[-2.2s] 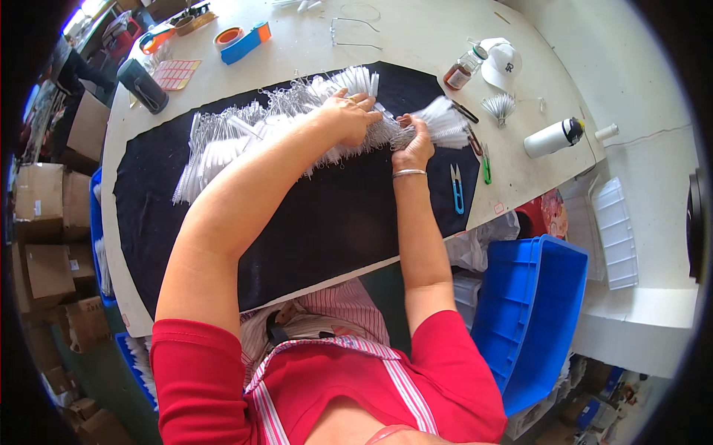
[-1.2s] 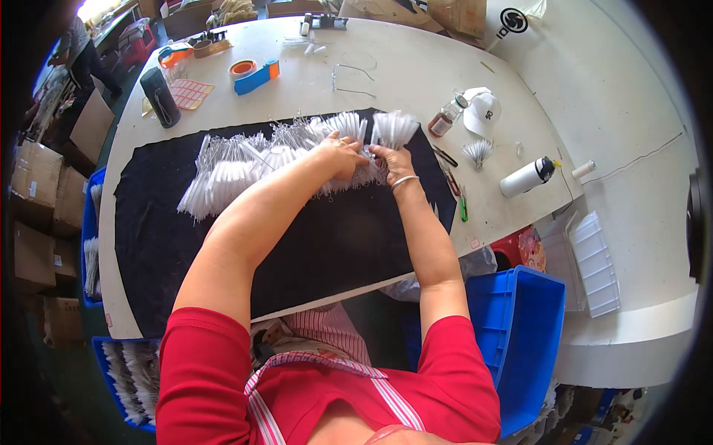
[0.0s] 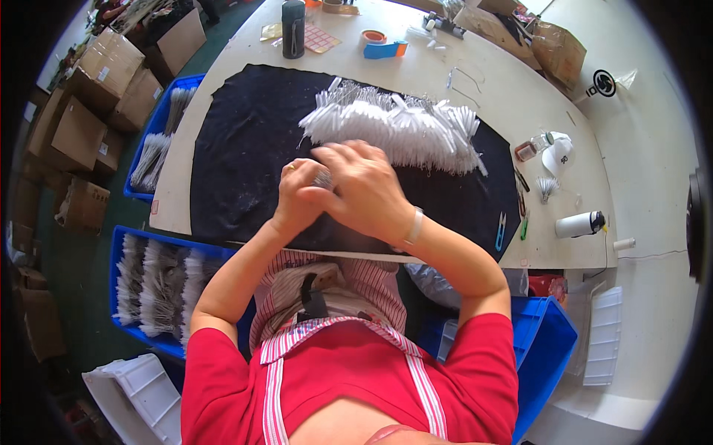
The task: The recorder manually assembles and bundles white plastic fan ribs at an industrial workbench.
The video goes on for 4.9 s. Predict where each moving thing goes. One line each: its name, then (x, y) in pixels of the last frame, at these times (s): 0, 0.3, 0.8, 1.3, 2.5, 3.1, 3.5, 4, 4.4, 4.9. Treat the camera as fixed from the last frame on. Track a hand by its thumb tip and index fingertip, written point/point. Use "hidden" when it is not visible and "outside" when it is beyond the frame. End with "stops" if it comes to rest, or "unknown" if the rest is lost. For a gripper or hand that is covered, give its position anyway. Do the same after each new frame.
bundle of white wire brushes: (322, 179) (292, 208) (304, 205) (289, 167) (269, 183) (258, 181) (292, 188) (266, 168) (219, 136) (227, 138)
left hand: (331, 183)/(330, 172) (309, 188)/(308, 176) (312, 192)/(311, 174) (307, 216)/(288, 179) (298, 213)/(286, 202) (292, 205)/(270, 201) (301, 217)/(287, 204) (284, 194)/(279, 187) (225, 150)/(200, 142) (230, 153)/(200, 132)
right hand: (310, 186)/(320, 151) (257, 176)/(268, 171) (273, 194)/(286, 181) (320, 143)/(314, 159) (286, 167)/(285, 139) (295, 166)/(304, 150) (271, 210)/(294, 179) (297, 204)/(309, 188) (411, 130)/(423, 107) (437, 103)/(430, 99)

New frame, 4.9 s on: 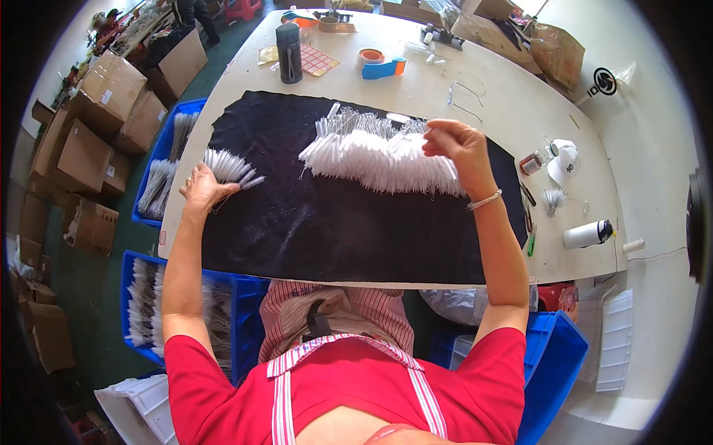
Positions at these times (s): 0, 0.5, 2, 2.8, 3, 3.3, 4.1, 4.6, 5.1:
bundle of white wire brushes: hidden (327, 149) (335, 154) (296, 171) (273, 194) (278, 221) (286, 235) (261, 244) (253, 245)
bundle of white wire brushes: hidden (377, 152) (381, 146) (366, 169) (367, 217) (360, 235) (362, 227) stops
single white wire brush: hidden hidden (334, 105) (271, 120) (243, 145) (247, 176) (292, 182) (363, 125) (473, 144)
left hand: (232, 185)/(201, 165) (347, 132)/(325, 136) (352, 126)/(349, 125) (301, 132)/(303, 135) (269, 152)/(274, 159) (275, 181)/(278, 191) (259, 196)/(262, 194) (243, 205)/(246, 211) (234, 214)/(235, 217)
right hand: (435, 129)/(428, 125) (356, 112)/(380, 107) (366, 123)/(383, 120) (342, 147)/(344, 143) (342, 207)/(347, 195) (334, 224)/(345, 204) (311, 206)/(311, 208) (374, 119)/(381, 122) (477, 138)/(478, 136)

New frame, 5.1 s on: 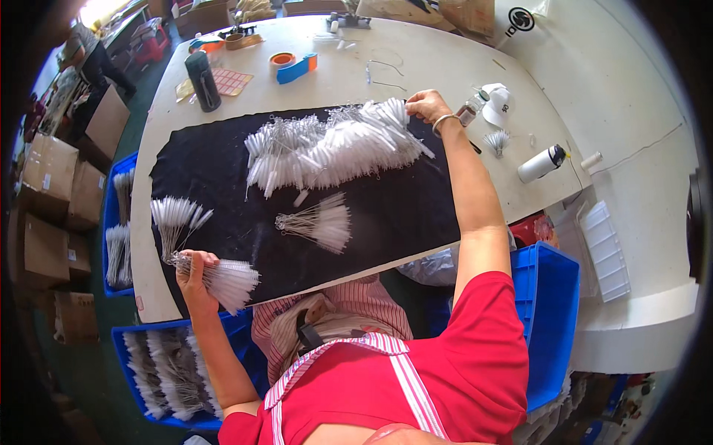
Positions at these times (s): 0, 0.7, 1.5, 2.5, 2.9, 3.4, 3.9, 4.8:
bundle of white wire brushes: (223, 278) (240, 254) (240, 253) (240, 248) (238, 247) (229, 267) (244, 275) (211, 281)
bundle of white wire brushes: hidden hidden hidden (357, 125) (376, 102) (272, 214) hidden hidden
left hand: (195, 254)/(198, 257) (255, 244)/(245, 246) (257, 244)/(247, 246) (255, 239)/(244, 242) (253, 238)/(242, 240) (228, 248)/(222, 245) (230, 248)/(220, 237) (235, 242)/(222, 233)
right hand: (405, 106)/(406, 104) (318, 116)/(339, 101) (293, 105)/(311, 95) (338, 109)/(342, 108) (348, 73)/(358, 81) (237, 197)/(242, 188) (209, 242)/(204, 208) (197, 272)/(193, 252)

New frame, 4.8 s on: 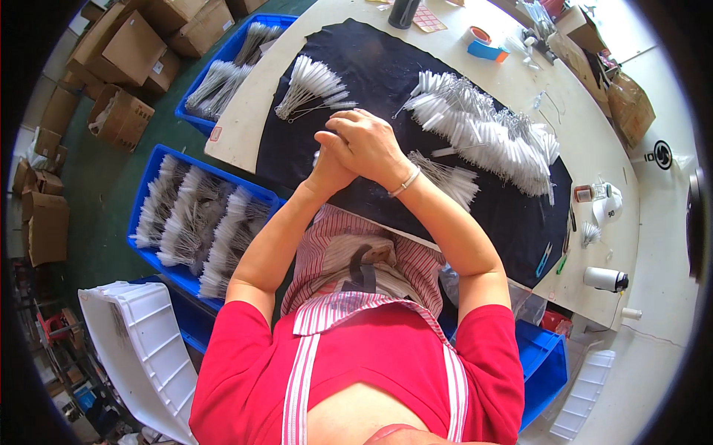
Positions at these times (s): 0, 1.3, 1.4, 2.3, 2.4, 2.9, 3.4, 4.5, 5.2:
bundle of white wire brushes: (323, 159) (349, 124) (345, 108) (355, 149) (355, 148) (363, 146) (372, 143) (354, 171) (312, 76)
left hand: (369, 144)/(365, 128) (284, 120)/(291, 132) (296, 124)/(341, 163) (369, 185)/(372, 174) (368, 179)/(369, 168) (371, 175)/(371, 171) (362, 166)/(353, 140) (365, 226)/(372, 212) (314, 102)/(284, 89)
right hand: (321, 141)/(328, 122) (363, 88)/(385, 97) (367, 85)/(385, 96) (376, 163)/(375, 157) (380, 158)/(377, 154) (365, 162)/(368, 152) (368, 155)/(376, 142) (357, 202)/(342, 181) (335, 166)/(327, 169)

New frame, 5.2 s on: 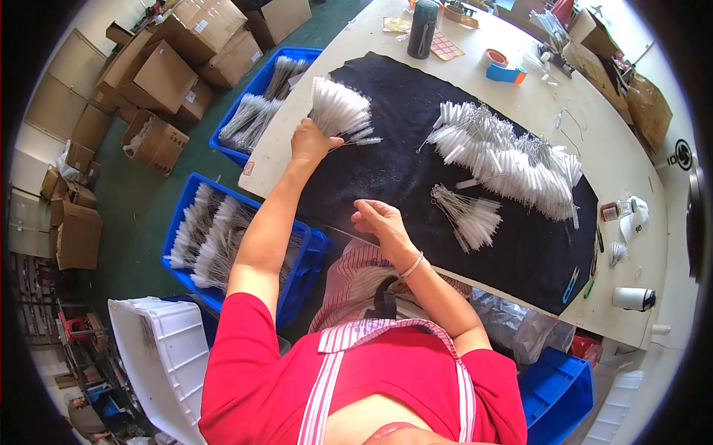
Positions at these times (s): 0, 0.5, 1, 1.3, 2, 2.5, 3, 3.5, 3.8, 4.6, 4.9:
bundle of white wire brushes: (336, 113) (343, 109) (310, 98) (269, 120) (337, 200) (328, 194) (329, 215) (334, 212) (322, 212) (279, 247) (278, 250)
left hand: (340, 139)/(311, 127) (329, 126)/(320, 122) (328, 125)/(307, 120) (303, 126)/(283, 123) (375, 168)/(381, 158) (347, 159)/(359, 151) (337, 182)/(360, 168) (373, 200)/(379, 185) (357, 229)/(362, 212) (262, 242)/(271, 230) (266, 243)/(271, 236)
right hand: (361, 203)/(354, 205) (374, 208)/(366, 206) (376, 199)/(371, 200) (376, 200)/(370, 201) (318, 191)/(339, 183) (317, 169)/(327, 168) (323, 187)/(323, 181) (325, 192)/(326, 161) (334, 190)/(331, 183) (333, 270)/(332, 267) (328, 273)/(329, 270)

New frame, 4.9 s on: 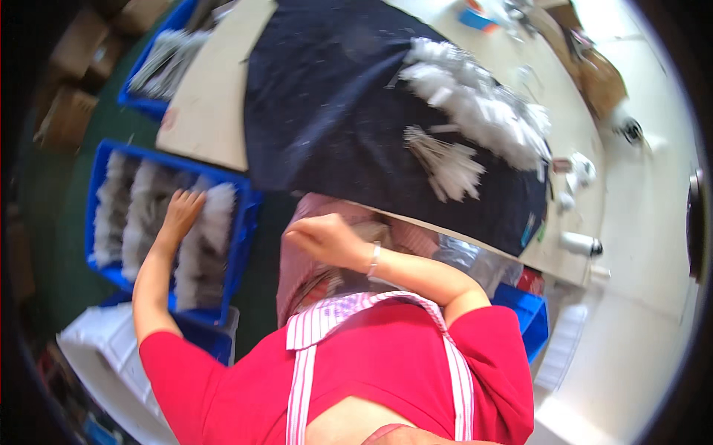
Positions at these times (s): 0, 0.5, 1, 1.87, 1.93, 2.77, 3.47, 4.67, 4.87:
bundle of white wire brushes: (214, 209) (229, 210) (228, 211) (217, 201) stops
bundle of white wire brushes: (446, 165) (446, 165) (446, 165) (449, 156) (448, 157) (455, 160) (428, 127) (409, 145) (392, 129)
left hand: (199, 202)/(204, 192) (209, 206)/(217, 188) (208, 214)/(224, 184) (205, 198)/(215, 171) (213, 206)/(208, 168) (444, 168)/(426, 130) (445, 133)/(440, 119) (431, 179)/(414, 136) (408, 157)/(403, 148)
right hand: (293, 238)/(292, 233) (293, 241)/(291, 235) (288, 249)/(286, 242) (428, 171)/(450, 141) (428, 171)/(448, 140) (451, 150)/(459, 127) (451, 134)/(458, 98) (415, 135)/(402, 139) (431, 144)/(425, 147)

